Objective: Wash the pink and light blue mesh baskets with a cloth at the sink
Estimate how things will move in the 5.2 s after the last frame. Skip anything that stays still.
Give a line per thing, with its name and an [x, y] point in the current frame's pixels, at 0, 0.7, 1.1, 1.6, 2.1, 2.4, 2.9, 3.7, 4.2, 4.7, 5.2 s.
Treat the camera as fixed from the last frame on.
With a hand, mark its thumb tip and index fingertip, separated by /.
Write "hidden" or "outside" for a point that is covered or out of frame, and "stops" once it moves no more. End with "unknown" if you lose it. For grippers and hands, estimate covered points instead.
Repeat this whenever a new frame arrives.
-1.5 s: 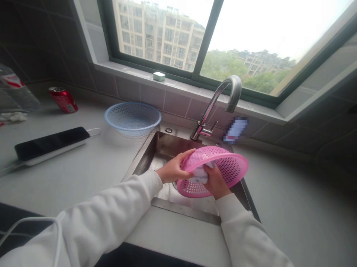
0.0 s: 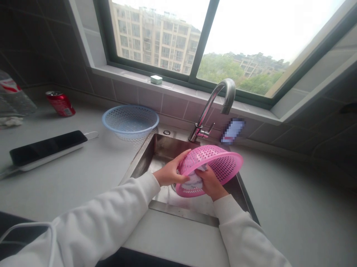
pink mesh basket: [209, 170] [202, 167] [206, 172] [207, 168] [202, 166] [206, 168] [207, 170] [204, 174] [206, 178] stops
white and gray striped cloth: [194, 179] [205, 171] [200, 177] [202, 170] [190, 182] [187, 186] [186, 188] [194, 164] [199, 160] [194, 163] [189, 170]
left hand: [192, 181]/[192, 150] [194, 180]/[190, 148] [191, 183]/[194, 153] [192, 179]/[188, 146] [191, 171]/[187, 147] [194, 176]/[191, 150] [194, 179]/[192, 152] [192, 168]/[189, 149] [192, 168]/[191, 151] stops
right hand: [194, 167]/[193, 160] [205, 160]/[203, 156] [200, 164]/[199, 157] [202, 162]/[200, 157] [188, 177]/[187, 174] [185, 171]/[182, 164] [185, 172]/[186, 163] [195, 165]/[192, 159] [200, 162]/[197, 157] [196, 165]/[193, 160] [192, 167]/[189, 162]

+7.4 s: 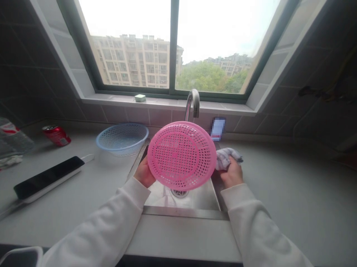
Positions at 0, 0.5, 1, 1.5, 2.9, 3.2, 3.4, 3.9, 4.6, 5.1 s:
pink mesh basket: [182, 156] [174, 171] [180, 175] [180, 179] [175, 155] [172, 152] [169, 153] [171, 155] [176, 162] [180, 170]
white and gray striped cloth: [226, 158] [198, 161] [196, 161] [201, 160] hidden [208, 159] [193, 167] [175, 180] [207, 157] [204, 160]
left hand: [156, 151]/[164, 149] [176, 168]/[175, 162] [181, 178]/[183, 171] [179, 179]/[181, 174] [146, 148]/[154, 145] [145, 150]/[154, 145] [144, 150]/[157, 148] [161, 160]/[183, 163] [172, 170]/[175, 171] [176, 173]/[180, 175]
right hand: [229, 153]/[232, 153] [201, 166]/[201, 158] [196, 159]/[194, 156] [200, 156]/[199, 155] unknown

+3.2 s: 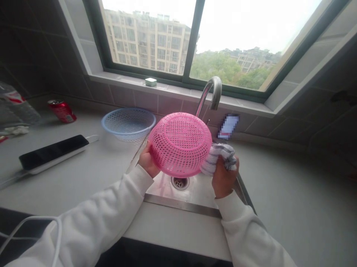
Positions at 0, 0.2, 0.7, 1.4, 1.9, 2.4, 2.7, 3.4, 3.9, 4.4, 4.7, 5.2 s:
pink mesh basket: [180, 144] [177, 145] [181, 147] [185, 156] [188, 165] [187, 160] [182, 156] [182, 156] [186, 164] [188, 168] [196, 165] [199, 169]
white and gray striped cloth: [218, 157] [202, 163] [181, 174] [217, 154] [214, 157] [226, 153] [212, 158] [208, 158] [204, 167] [209, 157] [224, 157] [230, 151]
left hand: [152, 138]/[162, 135] [152, 139]/[165, 138] [171, 152]/[191, 157] [180, 163]/[182, 164] [184, 168]/[186, 169] [177, 162]/[180, 165] [174, 156]/[178, 158] [178, 157]/[180, 159] [186, 166]/[187, 168] [188, 187]/[184, 189] [186, 197]/[183, 190] [175, 184]/[165, 182]
right hand: [219, 155]/[221, 153] [198, 166]/[204, 164] [184, 173]/[183, 173] [218, 148]/[220, 150] [216, 153]/[218, 151] [229, 147]/[233, 150] [213, 151]/[216, 151] [208, 153]/[211, 153] [203, 167]/[208, 164] [211, 153]/[214, 152] [226, 149]/[227, 152] [224, 151]/[225, 151]

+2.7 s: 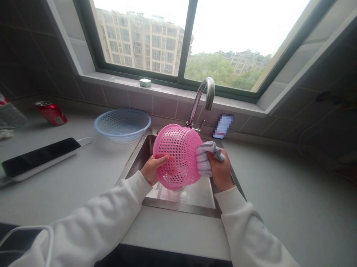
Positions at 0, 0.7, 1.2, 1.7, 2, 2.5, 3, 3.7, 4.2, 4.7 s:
pink mesh basket: [177, 156] [177, 157] [182, 164] [184, 168] [192, 165] [194, 169] [192, 160] [183, 157] [199, 168] [198, 165]
white and gray striped cloth: [208, 157] [203, 158] [200, 167] [204, 157] [220, 157] [225, 151] [227, 155] [230, 152] [204, 154] [204, 164]
left hand: [169, 157]/[173, 159] [173, 158]/[175, 160] [182, 166]/[183, 169] [184, 188]/[181, 190] [182, 198]/[180, 191] [171, 185]/[161, 183] [166, 147]/[155, 144] [173, 157]/[163, 144] [187, 181]/[183, 149] [184, 187]/[190, 154]
right hand: [208, 150]/[211, 151] [203, 153]/[206, 153] [198, 167]/[203, 164] [206, 153]/[210, 152] [221, 149]/[222, 151] [219, 151]/[220, 151] [224, 149]/[228, 151] [232, 148]/[239, 151] [207, 150]/[209, 147] [204, 152]/[200, 150]

